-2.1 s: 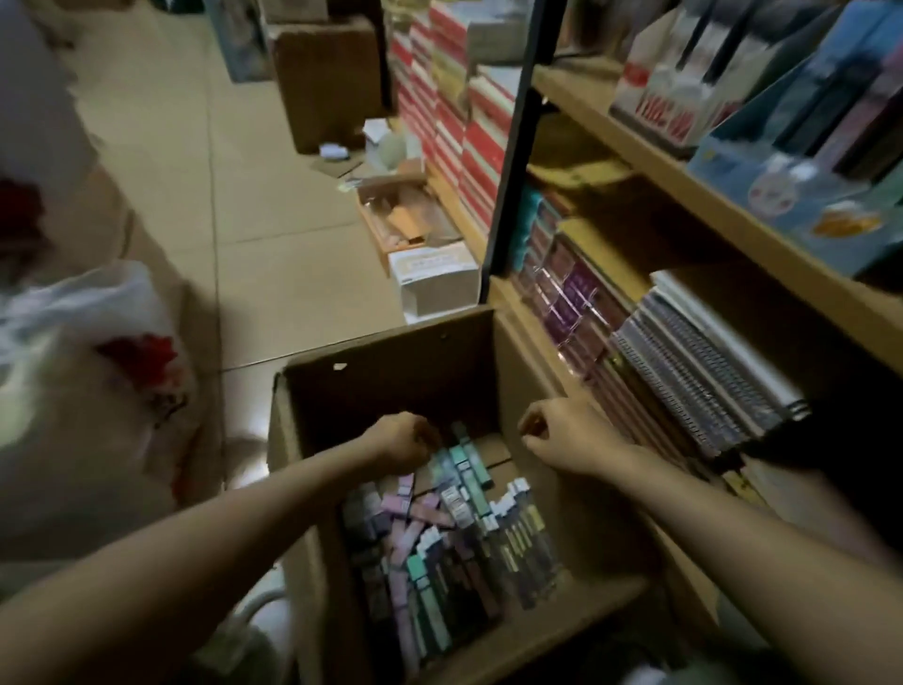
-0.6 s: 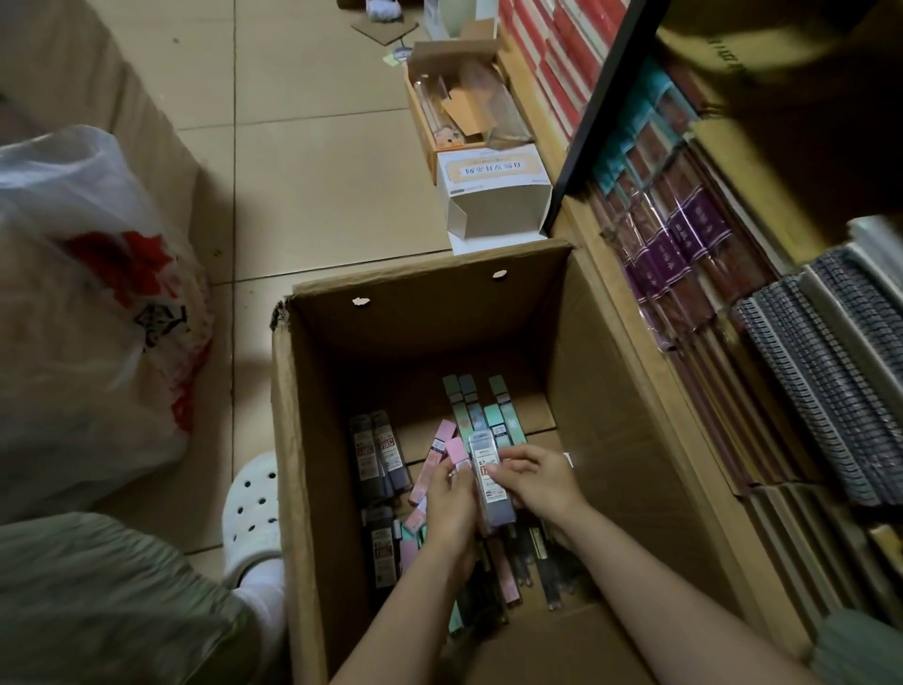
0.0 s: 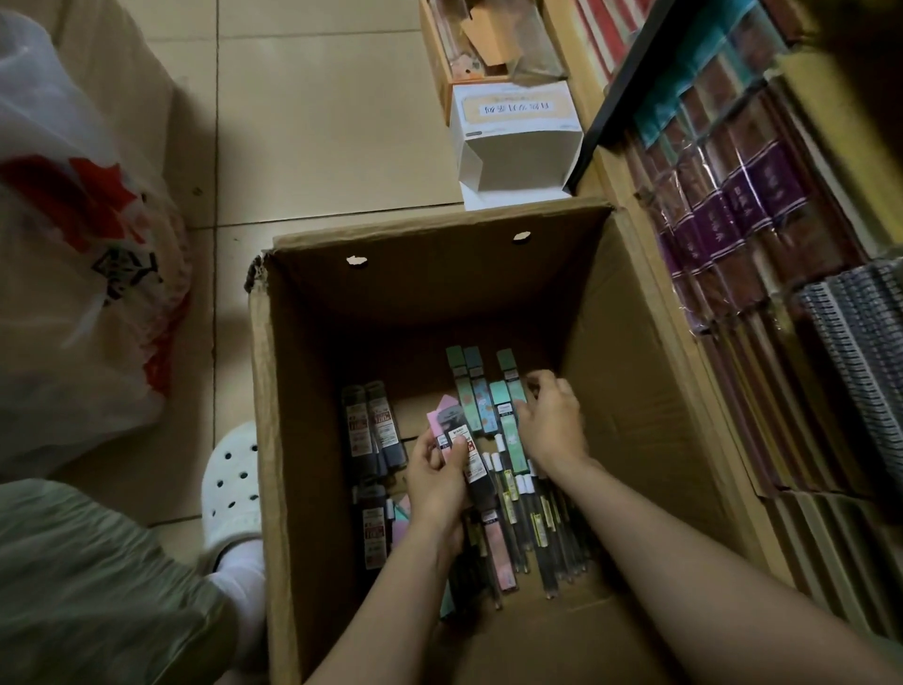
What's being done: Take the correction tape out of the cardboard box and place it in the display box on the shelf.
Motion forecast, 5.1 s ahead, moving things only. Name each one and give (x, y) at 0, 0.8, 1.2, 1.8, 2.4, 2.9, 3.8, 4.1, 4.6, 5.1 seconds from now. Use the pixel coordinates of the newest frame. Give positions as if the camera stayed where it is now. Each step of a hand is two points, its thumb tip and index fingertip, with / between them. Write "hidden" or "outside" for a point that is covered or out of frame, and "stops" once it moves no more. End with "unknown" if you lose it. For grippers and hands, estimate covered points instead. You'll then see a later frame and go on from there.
black case with white label: (468, 458) (519, 414) (785, 358) hidden hidden hidden hidden hidden hidden hidden
pink slim case: (443, 439) (497, 380) (807, 269) hidden hidden hidden hidden hidden outside hidden
mint green slim case: (514, 386) (563, 361) outside hidden hidden hidden hidden hidden hidden hidden
left hand: (461, 440)/(454, 425) (522, 393)/(515, 371) (883, 316)/(886, 270) unknown
right hand: (518, 399)/(527, 376) (544, 415)/(578, 312) outside unknown

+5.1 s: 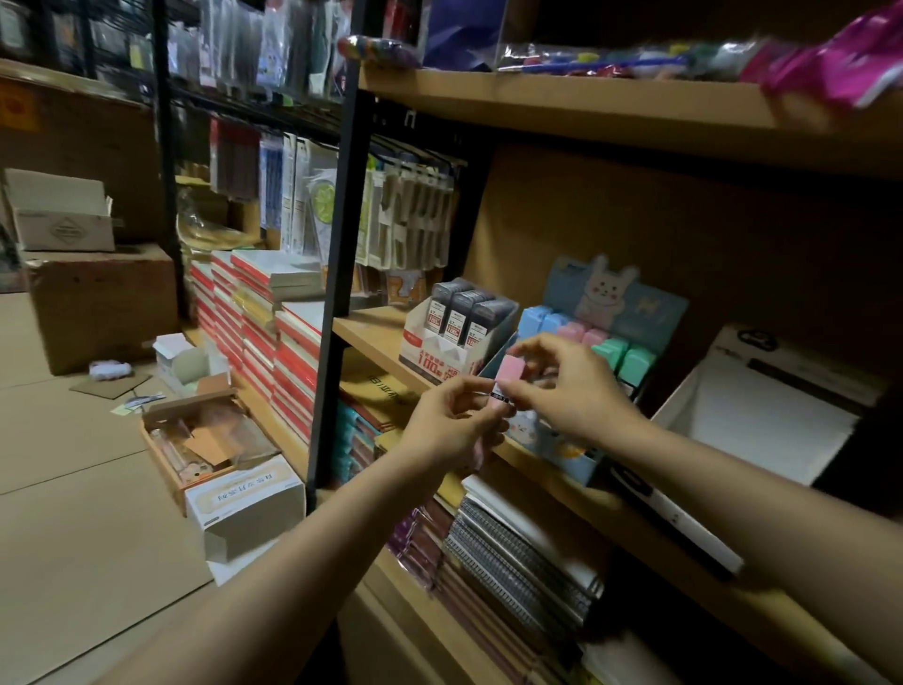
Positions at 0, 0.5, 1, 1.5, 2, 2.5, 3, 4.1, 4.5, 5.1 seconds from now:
pink slim case: (499, 397) (581, 330) (569, 361) (569, 376) (566, 381) (571, 373) (571, 373) hidden hidden hidden
left hand: (501, 408)/(506, 390) (521, 451)/(522, 395) (517, 450)/(521, 393) (517, 454)/(521, 393) (514, 458)/(521, 393) (513, 458)/(522, 393) (509, 503)/(515, 439) outside outside outside
right hand: (498, 383)/(506, 353) (587, 302)/(600, 286) (566, 333)/(577, 321) (577, 333)/(582, 331) (554, 322)/(565, 305) (583, 321)/(587, 280) (580, 393)/(582, 333) outside outside outside

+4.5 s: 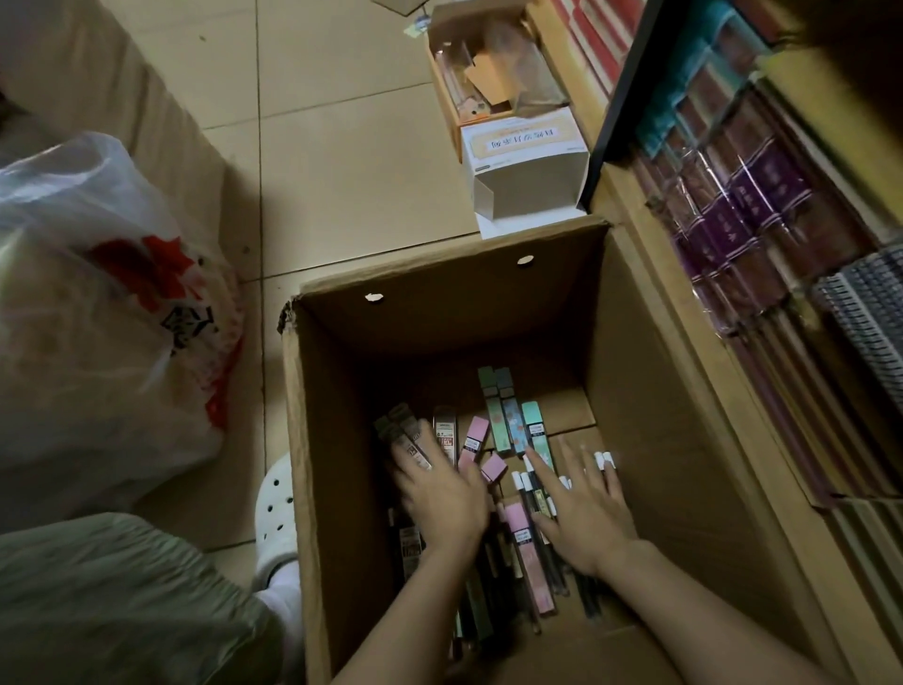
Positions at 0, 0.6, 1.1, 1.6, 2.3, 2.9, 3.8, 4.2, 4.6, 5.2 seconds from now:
mint green slim case: (539, 436) (569, 443) (569, 441) (568, 431) (568, 431) (568, 431) (556, 432) (568, 399) outside hidden
black case with white label: hidden (409, 549) (424, 533) (438, 488) (475, 460) (515, 462) (475, 434) (519, 351) hidden hidden
black case with white label: (411, 442) (531, 455) (531, 455) (544, 452) (541, 453) (536, 458) (476, 427) (530, 332) outside hidden
black case with white label: hidden (501, 433) (480, 445) (480, 445) (480, 445) (480, 445) (480, 445) (480, 445) (480, 445) hidden
left hand: (468, 455)/(420, 418) (524, 467)/(502, 416) (501, 548)/(428, 507) (447, 490)/(447, 469) (483, 466)/(473, 448) (519, 469)/(517, 448) (486, 448)/(477, 434) (526, 361)/(515, 330) outside unknown
right hand: (529, 501)/(531, 434) (546, 487)/(558, 436) (546, 500)/(534, 450) (540, 472)/(549, 445) (545, 464)/(544, 446) (533, 477)/(538, 447) (554, 452)/(573, 398) (569, 402)/(588, 334) unknown

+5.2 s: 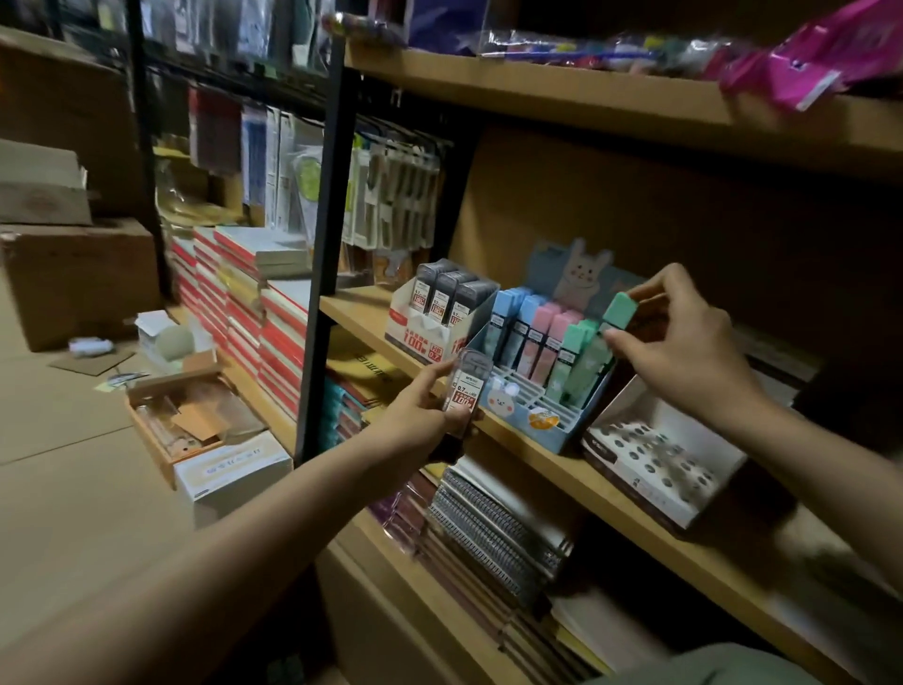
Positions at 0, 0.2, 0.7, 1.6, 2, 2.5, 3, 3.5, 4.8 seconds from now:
mint green slim case: (598, 347) (601, 356) (586, 370) hidden hidden hidden hidden hidden hidden
black case with white label: (463, 400) (472, 387) (482, 389) (455, 356) (433, 266) (413, 268) (400, 285) (401, 297) hidden
black case with white label: (466, 395) (475, 385) (484, 387) (460, 357) (448, 269) (425, 271) (415, 289) (415, 300) hidden
left hand: (465, 412)/(466, 361) (475, 400)/(476, 351) (483, 403)/(485, 359) (455, 367)/(467, 347) (416, 340)/(396, 306) (435, 369)/(432, 306) (426, 370)/(429, 306) (424, 378)/(428, 308) outside
right hand: (602, 334)/(627, 301) (606, 343)/(626, 314) (586, 362)/(603, 336) (469, 329)/(462, 322) (456, 237)/(453, 223) (433, 240)/(436, 234) (414, 258)/(419, 245) (418, 271)/(411, 262) outside

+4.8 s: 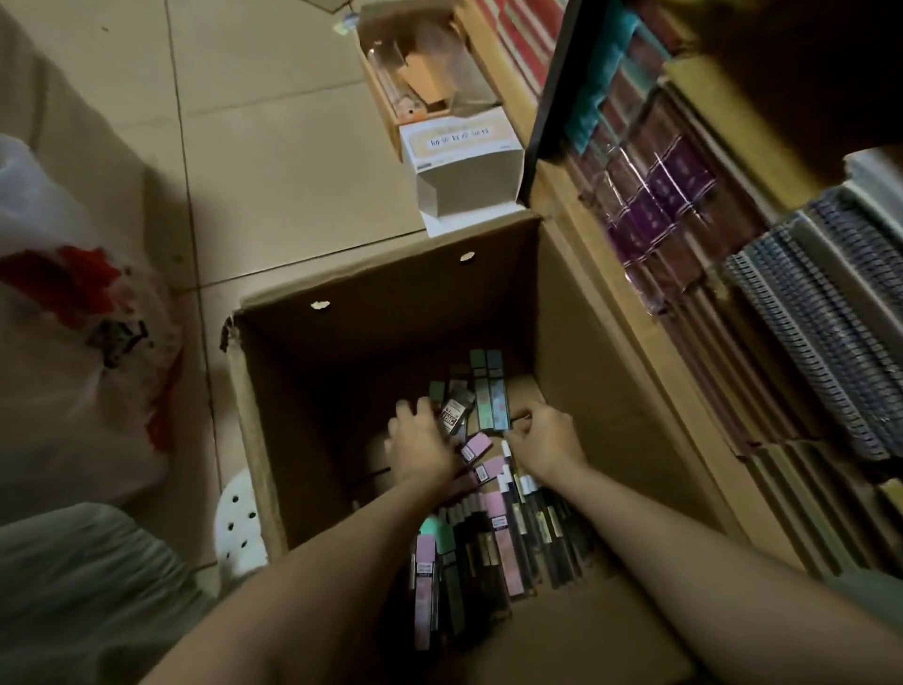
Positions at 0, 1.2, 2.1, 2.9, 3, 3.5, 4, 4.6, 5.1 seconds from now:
black case with white label: (451, 415) (455, 434) (430, 432) (596, 241) (681, 219) outside outside outside outside
light blue slim case: (498, 390) (500, 444) (457, 425) (647, 277) (736, 265) outside hidden outside hidden
mint green slim case: (483, 390) (483, 390) (486, 397) (662, 344) (776, 328) hidden hidden hidden hidden
left hand: (460, 437)/(430, 402) (464, 437)/(475, 440) (452, 439)/(439, 427) (623, 298)/(613, 245) (711, 279)/(703, 223) outside unknown
right hand: (509, 431)/(515, 422) (500, 428)/(509, 393) (490, 417)/(501, 380) (656, 385)/(733, 240) (771, 370)/outside unknown

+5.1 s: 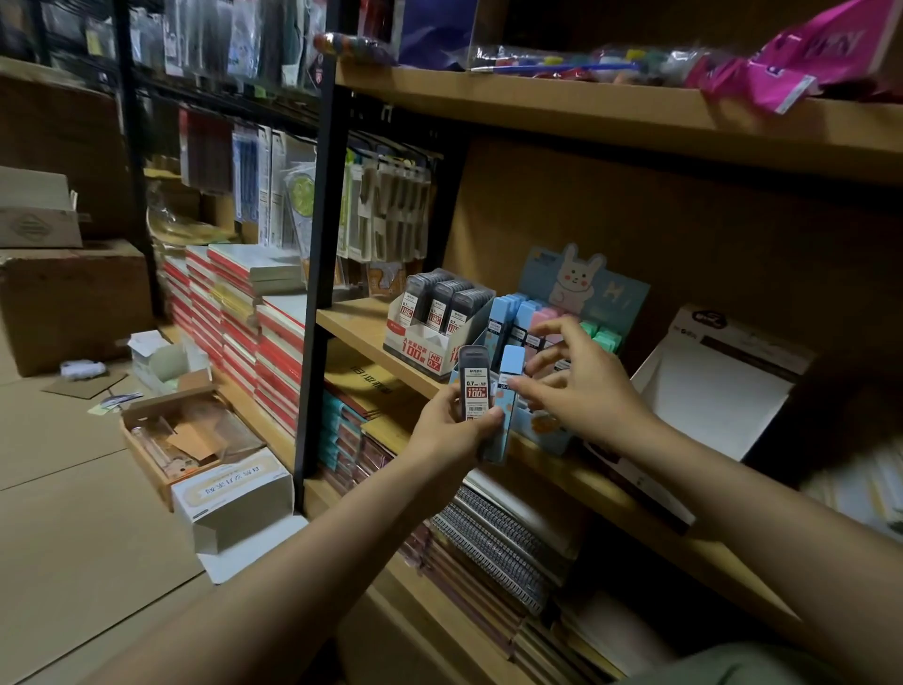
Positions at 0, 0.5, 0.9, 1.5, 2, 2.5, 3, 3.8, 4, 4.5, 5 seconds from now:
black case with white label: (476, 393) (429, 381) (442, 391) (436, 375) (436, 298) (413, 287) (408, 309) hidden hidden hidden hidden
light blue slim case: (504, 400) (521, 320) (506, 337) (504, 341) hidden hidden hidden hidden hidden hidden hidden
left hand: (498, 414)/(490, 390) (435, 390)/(441, 376) (445, 396)/(452, 383) (435, 382)/(437, 360) (412, 338)/(404, 321) (434, 354)/(402, 322) (442, 354)/(397, 316) outside outside outside outside
right hand: (508, 378)/(527, 332) (523, 294)/(530, 272) (506, 311)/(514, 297) (498, 303)/(512, 281) (450, 266)/(455, 252) (416, 255)/(419, 245) (410, 274)/(411, 259) outside outside outside outside

